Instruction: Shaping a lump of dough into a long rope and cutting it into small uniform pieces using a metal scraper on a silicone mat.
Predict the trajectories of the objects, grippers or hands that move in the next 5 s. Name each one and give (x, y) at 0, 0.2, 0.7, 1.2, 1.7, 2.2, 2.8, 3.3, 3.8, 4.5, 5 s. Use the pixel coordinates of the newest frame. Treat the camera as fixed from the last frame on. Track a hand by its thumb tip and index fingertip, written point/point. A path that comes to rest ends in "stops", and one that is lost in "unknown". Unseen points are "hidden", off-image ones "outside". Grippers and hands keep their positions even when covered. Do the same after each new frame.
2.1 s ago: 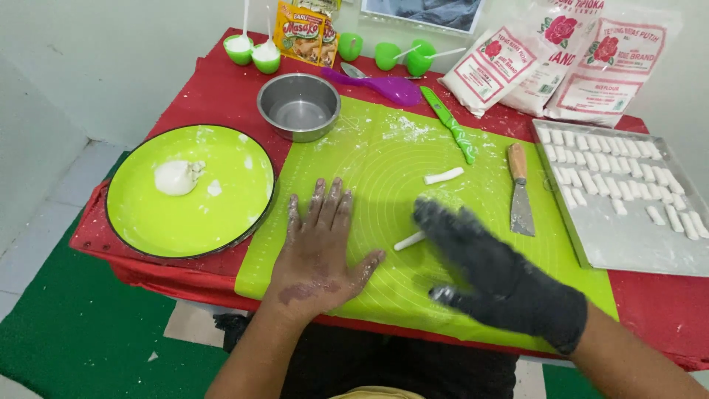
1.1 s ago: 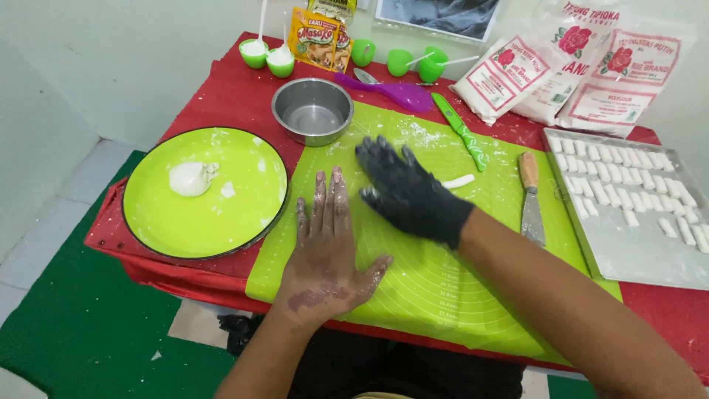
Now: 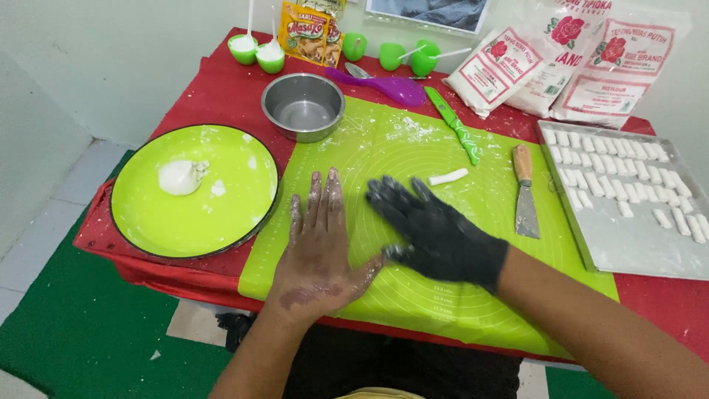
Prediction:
long white dough rope: hidden hidden (384, 212) (422, 236) (412, 218) (404, 205) (409, 235) (434, 240) stops
right hand: (383, 251)/(368, 193) (356, 191)/(347, 147) (370, 196)/(366, 164) (449, 299)/(437, 224) (382, 246)/(366, 186) (365, 142)/(359, 106) (422, 301)/(413, 227) (476, 258)/(469, 193) (426, 178)/(416, 138) (455, 186)/(449, 146) (445, 166)/(447, 137)

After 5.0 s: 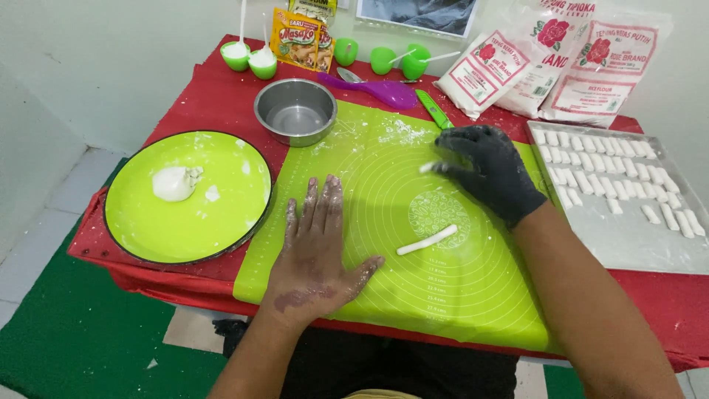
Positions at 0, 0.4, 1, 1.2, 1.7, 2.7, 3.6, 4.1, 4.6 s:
metal scraper with wooden handle: (513, 187) (513, 187) (513, 187) (513, 187) (513, 187) (513, 187) (542, 160) (527, 174) (502, 179)
long white dough rope: (428, 241) (428, 241) (438, 253) (423, 259) (407, 230) (401, 238) (419, 229) stops
left hand: (381, 256)/(337, 184) (383, 256)/(337, 183) (381, 257)/(338, 184) (382, 258)/(338, 184) (381, 253)/(337, 184) (381, 252)/(339, 184) (425, 163)/(422, 130) (405, 162)/(403, 132) (408, 164)/(401, 132)
right hand: (437, 168)/(437, 139) (427, 214)/(412, 171) (463, 281)/(456, 217) (418, 265)/(397, 203) (375, 171)/(356, 136) (416, 266)/(401, 209) (525, 165)/(529, 147) (494, 170)/(511, 156) (474, 174)/(475, 183)

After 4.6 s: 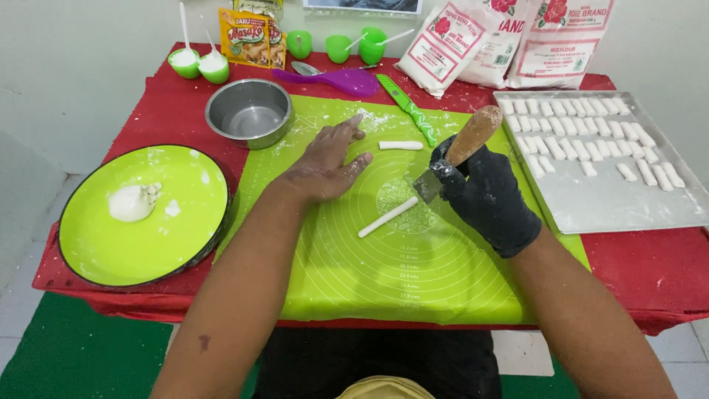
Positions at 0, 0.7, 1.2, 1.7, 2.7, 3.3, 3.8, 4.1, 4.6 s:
metal scraper with wooden handle: (452, 158) (443, 163) (437, 165) (454, 149) (469, 140) (484, 132) (441, 171) (410, 193) (419, 162)
left hand: (368, 153)/(359, 121) (368, 155)/(359, 122) (368, 155)/(361, 123) (368, 155)/(361, 125) (393, 162)/(396, 150) (378, 153)/(377, 130) (366, 139)/(369, 131) (359, 143)/(357, 119) (363, 144)/(353, 118)
right hand: (432, 156)/(438, 164) (425, 157)/(433, 161) (419, 166)/(428, 165) (438, 154)/(444, 150) (448, 139)/(453, 123) (470, 128)/(466, 120) (427, 176)/(429, 163) (399, 205)/(404, 190) (396, 176)/(399, 157)

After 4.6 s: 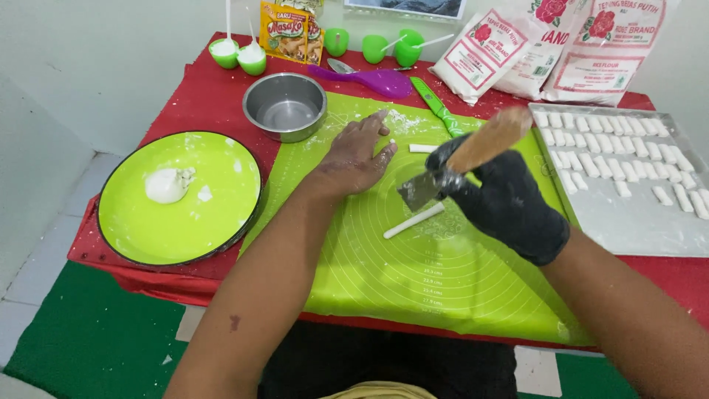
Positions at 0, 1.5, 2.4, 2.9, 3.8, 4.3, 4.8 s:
metal scraper with wooden handle: (456, 166) (410, 202) (439, 165) (419, 185) (447, 178) (437, 183) (436, 184)
left hand: (393, 145)/(385, 118) (396, 149)/(388, 120) (386, 128)/(386, 106) (381, 119)/(375, 107) (390, 134)/(380, 109) stops
right hand: (427, 179)/(431, 160) (394, 211)/(397, 198) (414, 166)/(415, 173) (440, 189)/(446, 177) (424, 186)/(430, 178) (416, 187)/(424, 179) (414, 191)/(424, 183)

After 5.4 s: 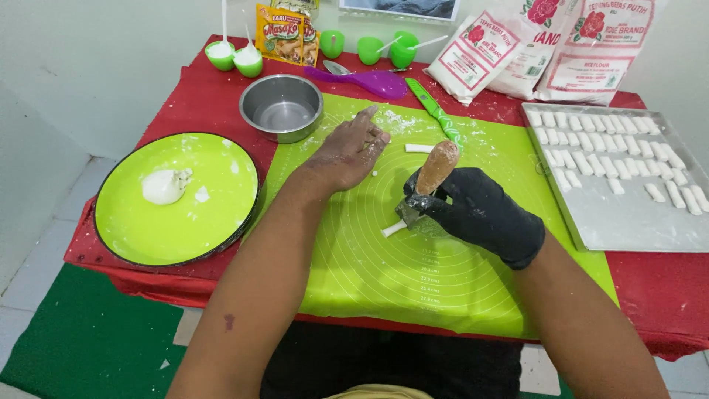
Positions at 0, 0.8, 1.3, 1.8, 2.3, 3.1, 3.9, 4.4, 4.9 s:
metal scraper with wooden handle: (424, 186) (450, 174) (449, 175) (454, 173) (456, 170) (460, 168) (453, 173) stops
right hand: (404, 196)/(416, 187) (433, 180)/(438, 169) (430, 181)/(438, 173) (436, 180)/(440, 168) (439, 176)/(443, 166) (445, 172)/(446, 162) (432, 181)/(443, 175) stops

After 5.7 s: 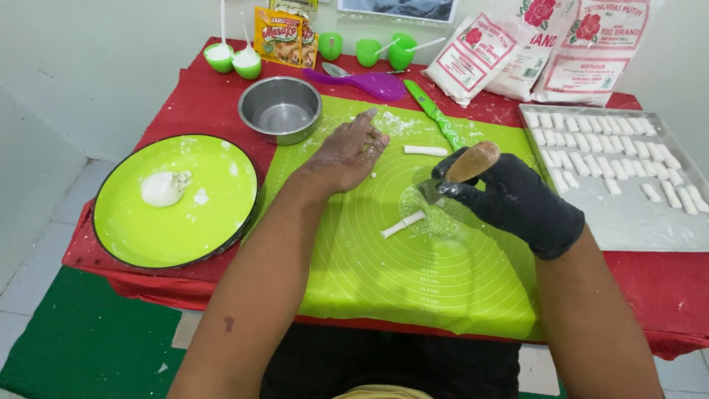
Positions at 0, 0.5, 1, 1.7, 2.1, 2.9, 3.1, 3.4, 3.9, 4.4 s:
metal scraper with wooden handle: (453, 176) (484, 173) (476, 160) (502, 158) (489, 150) (504, 176) (503, 182) (497, 185) (487, 162) (477, 175)
small white dough piece: hidden (433, 200) (420, 156) stops
right hand: (433, 188)/(436, 169) (491, 191)/(479, 173) (478, 167)/(478, 170) (490, 151)/(505, 182) (482, 152)/(478, 162) (517, 183)/(512, 168) (520, 188)/(510, 172) (513, 187)/(506, 175) (503, 160)/(500, 147) (489, 153)/(486, 165)

